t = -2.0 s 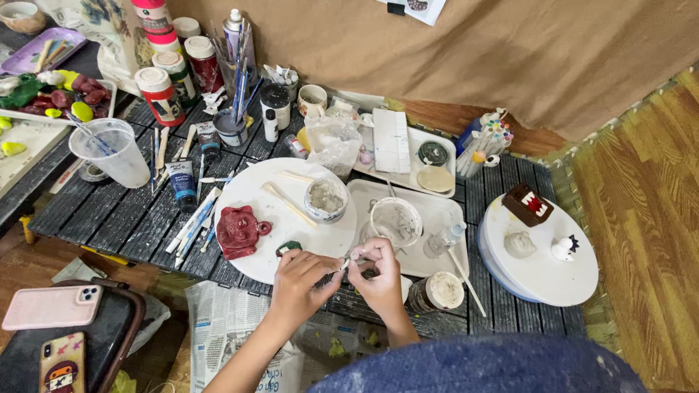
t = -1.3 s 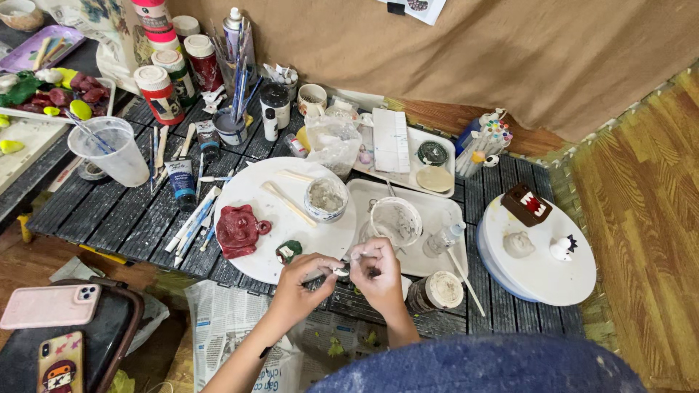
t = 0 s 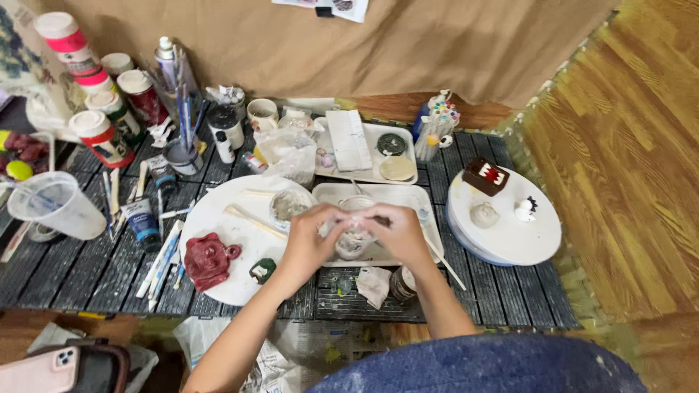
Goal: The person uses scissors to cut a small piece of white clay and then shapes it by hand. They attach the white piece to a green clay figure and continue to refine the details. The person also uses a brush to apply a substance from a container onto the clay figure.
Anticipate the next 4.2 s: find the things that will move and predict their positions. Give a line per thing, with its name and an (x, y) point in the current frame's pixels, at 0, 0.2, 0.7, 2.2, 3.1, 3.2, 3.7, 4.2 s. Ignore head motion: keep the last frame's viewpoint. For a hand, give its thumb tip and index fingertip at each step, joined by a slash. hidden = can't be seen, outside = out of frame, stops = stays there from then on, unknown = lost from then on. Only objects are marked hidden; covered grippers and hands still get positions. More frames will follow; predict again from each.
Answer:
small white clay piece: (353, 217) (356, 205) (357, 202) (361, 210) (368, 204) (365, 204) (364, 200) hidden
left hand: (346, 227)/(344, 219) (351, 210)/(350, 204) (355, 209)/(350, 193) (353, 218)/(354, 207) (347, 217)/(341, 205) (349, 219)/(345, 210) (357, 240)/(358, 221) (253, 273)/(247, 256)
right hand: (358, 225)/(355, 218) (359, 208)/(359, 203) (364, 208)/(358, 198) (365, 214)/(367, 212) (367, 209)/(364, 200) (368, 211)/(363, 200) (365, 204)/(362, 198) (353, 220)/(354, 205)

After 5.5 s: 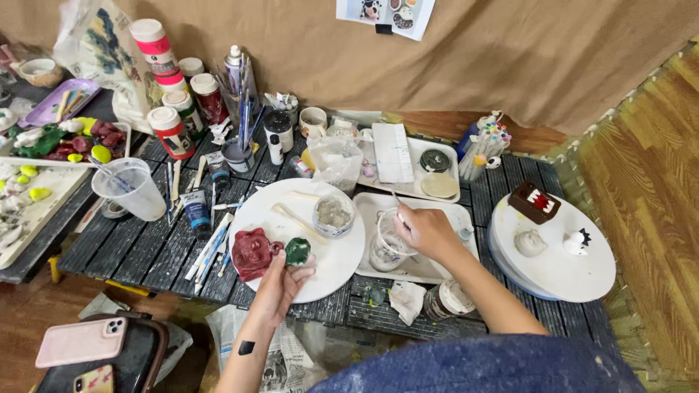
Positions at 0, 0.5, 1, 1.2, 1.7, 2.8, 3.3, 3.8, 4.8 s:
green and white clay figure: (297, 252) (316, 241) (389, 197) (390, 202) (391, 207) (386, 211) stops
left hand: (281, 252)/(302, 251) (323, 254)/(311, 229) (399, 210)/(382, 192) (398, 215)/(385, 197) (394, 222)/(384, 198) (392, 227)/(384, 197) (392, 233)/(384, 200) (385, 228)/(388, 201) (390, 223)/(386, 208)
right hand: (396, 218)/(403, 214) (399, 231)/(393, 216) (402, 210)/(403, 197) (405, 207)/(403, 200) (403, 210)/(407, 203) (403, 216)/(405, 210) (411, 207)/(415, 200) (402, 212)/(404, 206) (409, 210)/(408, 208)

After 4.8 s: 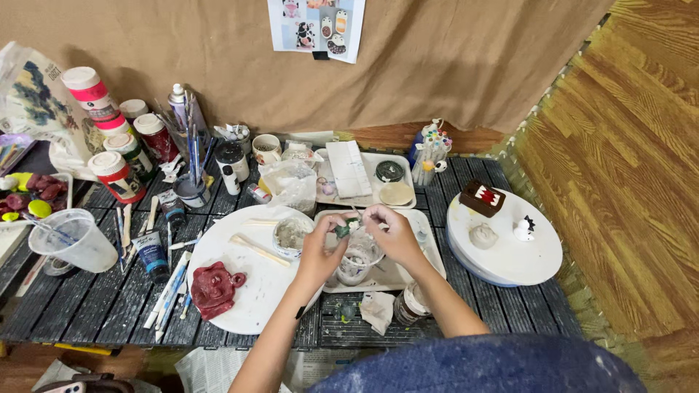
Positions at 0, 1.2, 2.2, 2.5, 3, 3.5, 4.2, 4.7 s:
left hand: (348, 237)/(342, 224) (351, 239)/(346, 210) (353, 239)/(345, 215) (352, 238)/(344, 213) (350, 234)/(341, 208) (351, 235)/(351, 208) (352, 239)/(347, 212) (346, 243)/(349, 219)

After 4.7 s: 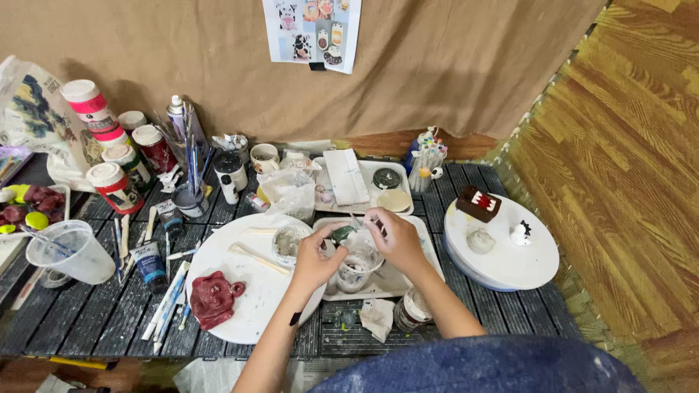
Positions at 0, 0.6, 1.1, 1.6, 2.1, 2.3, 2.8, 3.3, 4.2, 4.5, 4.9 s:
green and white clay figure: (343, 233) (345, 233) (343, 230) (345, 232) (342, 232) (346, 233) (344, 241) (344, 228) (338, 231) (328, 235) (282, 297)
left hand: (344, 249)/(347, 225) (343, 249)/(344, 226) (345, 242)/(340, 217) (348, 244)/(347, 220) (350, 240)/(344, 223) (354, 239)/(353, 221) (350, 243)/(355, 227) (346, 243)/(345, 219) (340, 245)/(336, 224) (328, 249)/(324, 227) (284, 298)/(280, 288)
right hand: (367, 223)/(369, 217) (365, 228)/(364, 223) (355, 238)/(355, 223) (358, 230)/(360, 222) (359, 230)/(360, 220) (363, 230)/(363, 225) (364, 228)/(366, 225) (370, 236)/(368, 231) (355, 235)/(355, 229) (355, 234)/(357, 230) (376, 253)/(379, 245)

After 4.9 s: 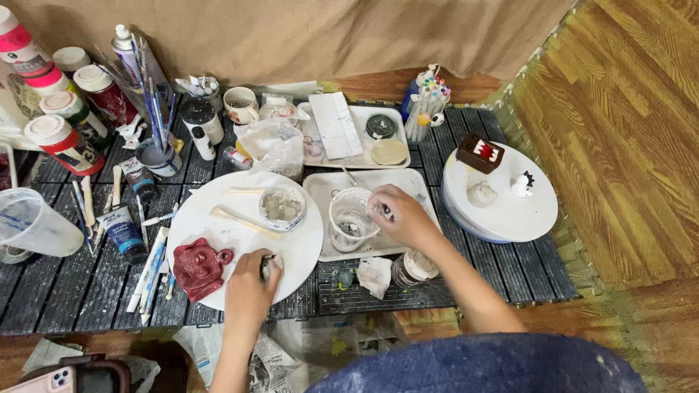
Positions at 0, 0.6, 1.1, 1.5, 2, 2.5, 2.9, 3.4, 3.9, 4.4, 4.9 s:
green and white clay figure: (269, 264) (262, 266) (262, 266) (262, 266) (257, 270) (248, 275) (248, 275) hidden hidden hidden hidden
plaster-stained plastic cup: (353, 219) (351, 256) (274, 300) (167, 342) (120, 375) (94, 354) (86, 306) (77, 270) (72, 261) (82, 254) (101, 240)
left hand: (272, 263)/(266, 253) (358, 276)/(339, 228) (303, 301)/(265, 258) (221, 321)/(164, 304) (174, 338)/(106, 338) (130, 332)/(61, 346) (125, 294)/(64, 299) (121, 268)/(62, 269) (116, 261)/(57, 262) (129, 253)/(68, 252) (138, 245)/(81, 239)
right hand: (371, 214)/(373, 205) (374, 253)/(379, 245) (391, 231)/(378, 222) (333, 245)/(334, 232) (266, 262)/(256, 260) (244, 178)/(244, 166) (170, 112)/(167, 105) (168, 87)/(156, 79) (159, 97)/(167, 97) (194, 70)/(197, 74) (226, 77)/(219, 73)

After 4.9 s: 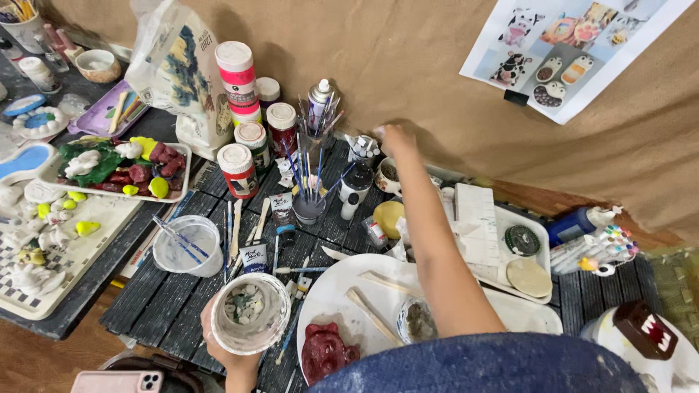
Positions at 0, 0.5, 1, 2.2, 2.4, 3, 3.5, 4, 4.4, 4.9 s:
plaster-stained plastic cup: (250, 313) (246, 309) (240, 317) outside outside outside outside (423, 379) outside outside
thin pale brush stick: hidden (374, 138) (374, 128) outside hidden hidden hidden outside outside outside
left hand: (269, 313)/(226, 294) (268, 311)/(221, 291) (264, 318)/(216, 299) outside outside outside outside outside/(388, 360) outside/(427, 368) outside
right hand: (383, 139)/(378, 132) (372, 141)/(369, 137) (379, 116)/(380, 114) outside outside outside outside outside outside outside

